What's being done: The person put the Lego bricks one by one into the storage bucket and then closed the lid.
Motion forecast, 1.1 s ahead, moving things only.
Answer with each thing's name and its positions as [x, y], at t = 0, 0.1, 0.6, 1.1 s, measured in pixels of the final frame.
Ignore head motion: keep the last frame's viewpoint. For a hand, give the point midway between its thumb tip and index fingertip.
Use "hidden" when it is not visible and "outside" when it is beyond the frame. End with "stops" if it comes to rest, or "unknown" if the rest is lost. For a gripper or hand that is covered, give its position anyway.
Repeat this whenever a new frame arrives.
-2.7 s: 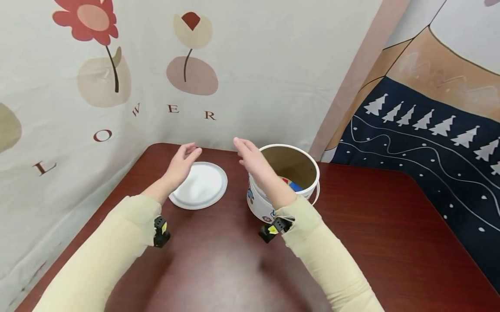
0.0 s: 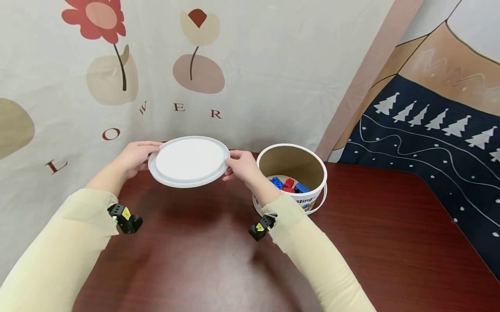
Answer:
white round bucket lid: [189, 161] [192, 158] [214, 154] [238, 154]
right hand: [217, 158] [220, 156] [243, 150] [263, 149]

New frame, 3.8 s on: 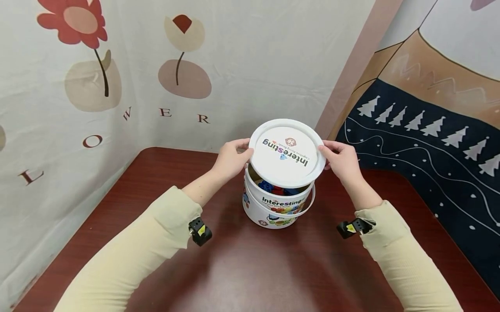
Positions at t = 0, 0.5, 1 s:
white round bucket lid: [287, 153] [283, 161] [281, 168]
left hand: [246, 144] [243, 150] [243, 160]
right hand: [313, 145] [307, 155] [305, 162]

